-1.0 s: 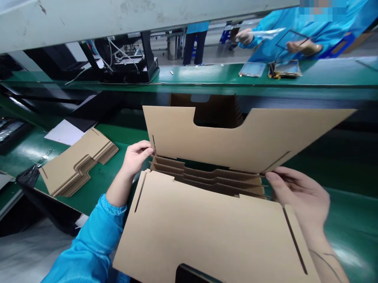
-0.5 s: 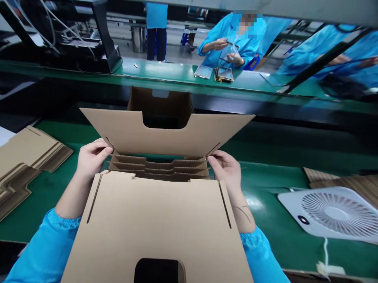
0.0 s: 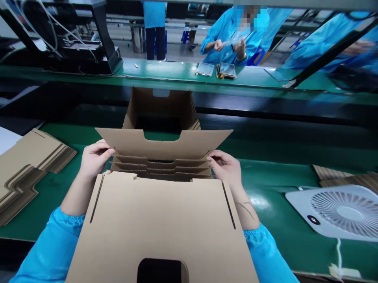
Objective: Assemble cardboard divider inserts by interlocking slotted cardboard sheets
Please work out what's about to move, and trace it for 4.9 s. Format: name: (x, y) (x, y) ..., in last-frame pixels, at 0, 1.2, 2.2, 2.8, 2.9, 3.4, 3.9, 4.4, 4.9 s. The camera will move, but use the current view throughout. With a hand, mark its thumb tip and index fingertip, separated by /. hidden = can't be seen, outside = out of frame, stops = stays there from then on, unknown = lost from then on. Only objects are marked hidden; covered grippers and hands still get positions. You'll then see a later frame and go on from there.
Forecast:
slotted cardboard divider sheet: (162, 147) (165, 160) (165, 164) hidden hidden hidden hidden hidden hidden
slotted cardboard divider sheet: (161, 224) (161, 224) (161, 224) (161, 224) (159, 215) (160, 203) (174, 151) (171, 153) (167, 163)
slotted cardboard frame assembly: (161, 134) (161, 134) (164, 148) stops
left hand: (116, 151)/(112, 152) (117, 159)/(117, 154) (106, 197)/(125, 152) (95, 168)/(115, 156) (87, 181)/(117, 158) (105, 161)/(110, 162) (113, 163)/(112, 161) stops
right hand: (205, 157)/(206, 159) (199, 162)/(202, 161) (208, 190)/(206, 152) (227, 167)/(210, 152) (229, 174)/(207, 157) (215, 166)/(213, 168) (210, 164)/(215, 162) (212, 164)/(217, 164) (210, 165)/(215, 162)

